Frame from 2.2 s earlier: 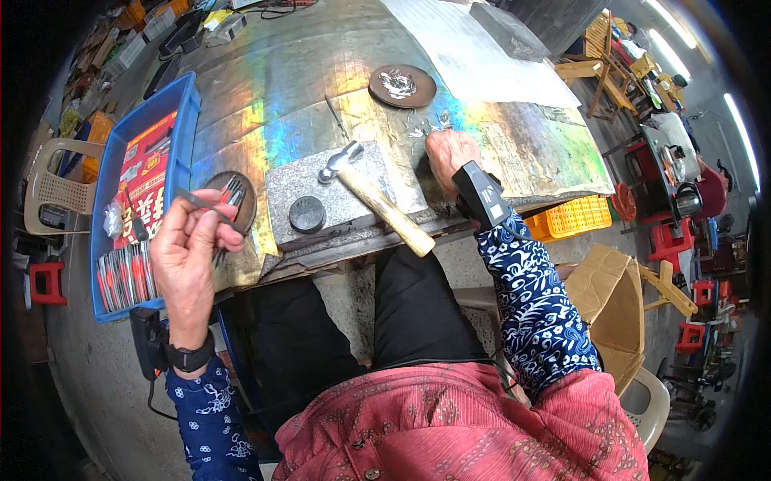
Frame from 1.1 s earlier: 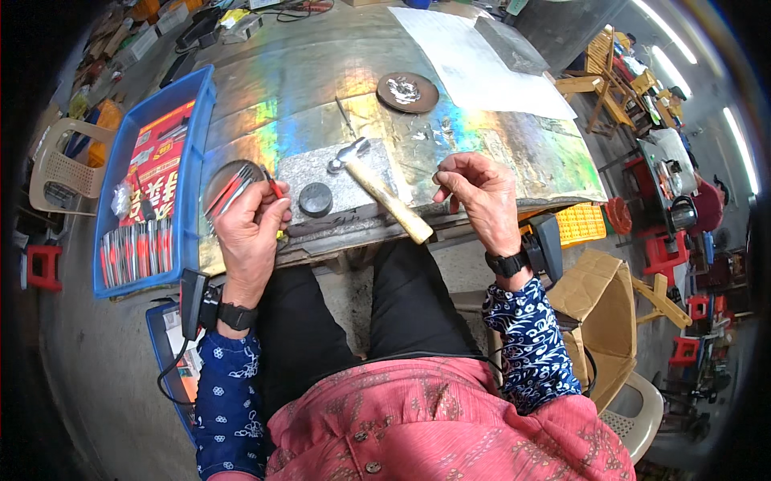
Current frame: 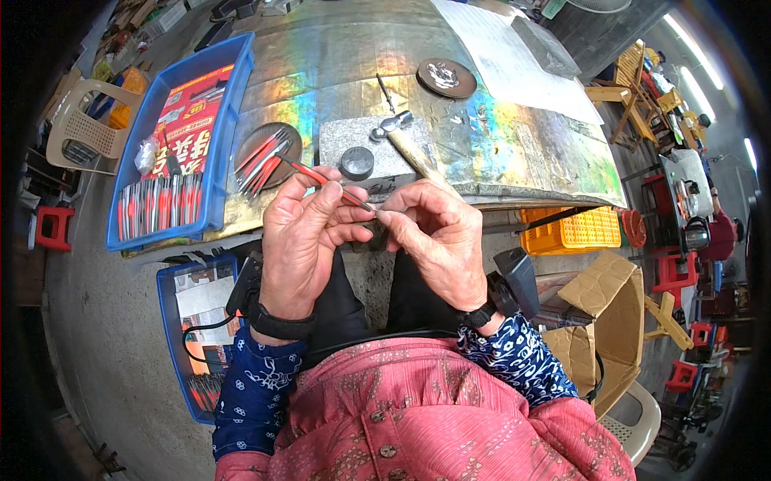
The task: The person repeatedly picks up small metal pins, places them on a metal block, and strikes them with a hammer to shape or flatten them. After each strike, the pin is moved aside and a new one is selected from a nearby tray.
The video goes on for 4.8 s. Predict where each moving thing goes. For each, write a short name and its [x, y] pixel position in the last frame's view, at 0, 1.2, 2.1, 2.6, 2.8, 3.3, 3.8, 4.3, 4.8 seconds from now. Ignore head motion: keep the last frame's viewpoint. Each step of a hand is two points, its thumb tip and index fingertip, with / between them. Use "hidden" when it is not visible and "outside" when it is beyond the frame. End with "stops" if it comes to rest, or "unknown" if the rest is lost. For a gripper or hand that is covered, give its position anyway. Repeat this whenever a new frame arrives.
wooden-handled ball-peen hammer: [413, 155] [413, 155] [409, 153] [409, 153] [419, 137] [419, 112] [410, 117] [422, 113] [432, 130]
red and steel tweezers: [328, 184] [320, 180] [327, 134] [345, 143] [356, 146] [362, 146] [363, 145] [362, 147] [324, 138]
left hand: [328, 184]/[335, 173] [333, 184]/[339, 175] [341, 144]/[342, 138] [352, 153]/[351, 147] [358, 153]/[355, 148] [363, 154]/[358, 145] [362, 155]/[357, 145] [361, 156]/[357, 144] [325, 158]/[322, 140]
right hand: [386, 216]/[387, 211] [376, 209]/[383, 209] [427, 188]/[434, 157] [431, 185]/[434, 157] [444, 170]/[447, 146] [472, 178]/[472, 122] [462, 172]/[455, 123] [465, 171]/[462, 128] [463, 169]/[464, 139]

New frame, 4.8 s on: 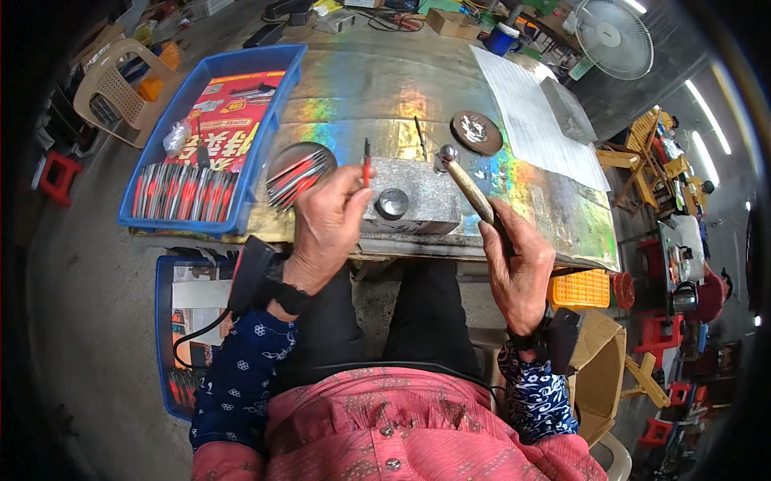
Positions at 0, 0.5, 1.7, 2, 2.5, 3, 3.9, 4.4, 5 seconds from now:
wooden-handled ball-peen hammer: [470, 189] [444, 195] [444, 204] stops
red and steel tweezers: [366, 172] [285, 175] hidden hidden hidden hidden hidden hidden hidden
red and steel tweezers: hidden hidden hidden hidden [186, 174] [180, 157] [361, 175] [369, 180] [364, 204]
small metal pin: hidden hidden hidden hidden hidden hidden hidden [489, 211] [409, 244]
left hand: [363, 191]/[364, 173] [290, 198]/[292, 195] [203, 185]/[203, 162] [204, 189]/[205, 163] [180, 189]/[186, 162] [186, 162]/[187, 150] [367, 176]/[367, 171] [369, 191]/[373, 184] [377, 212]/[378, 207]
right hand: [488, 226]/[493, 200] [464, 239]/[466, 201] [455, 231]/[464, 200] [451, 229]/[463, 201] [490, 219]/[495, 209] [497, 213]/[496, 202] [495, 208]/[501, 205] [490, 218]/[491, 213] [419, 255]/[418, 242]

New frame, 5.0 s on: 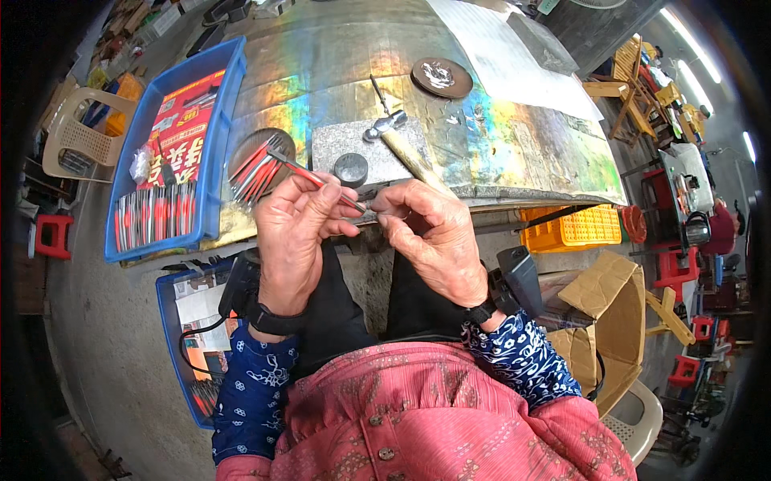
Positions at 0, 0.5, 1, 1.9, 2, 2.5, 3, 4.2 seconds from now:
wooden-handled ball-peen hammer: [408, 155] [408, 155] [408, 155] [404, 154] [404, 154] [405, 154] [425, 132] [424, 120]
red and steel tweezers: [316, 179] [318, 192] [316, 193] [310, 141] [319, 142] [340, 152] [354, 155] [358, 152]
left hand: [330, 184]/[334, 178] [332, 195]/[337, 188] [332, 198]/[337, 189] [332, 153]/[332, 146] [336, 154]/[336, 146] [347, 161]/[343, 153] [354, 165]/[349, 155] [358, 164]/[352, 152]
right hand: [387, 220]/[382, 207] [381, 224]/[380, 213] [377, 228]/[383, 219] [429, 187]/[432, 167] [432, 190]/[435, 164] [432, 193]/[435, 162] [469, 187]/[478, 156] [472, 180]/[470, 147]

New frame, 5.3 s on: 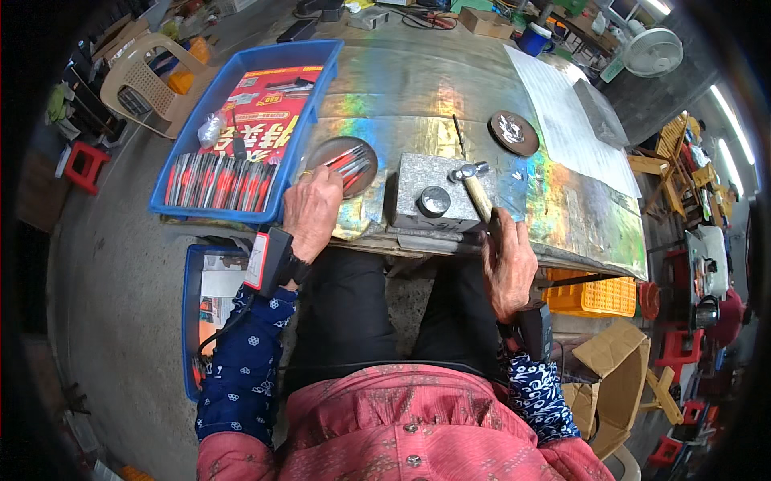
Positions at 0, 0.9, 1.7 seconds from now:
left hand: [328, 188]/[332, 184] [241, 173]/[243, 154] [221, 176]/[227, 150]
right hand: [488, 237]/[500, 208] [487, 238]/[501, 206] [521, 213]/[527, 204]

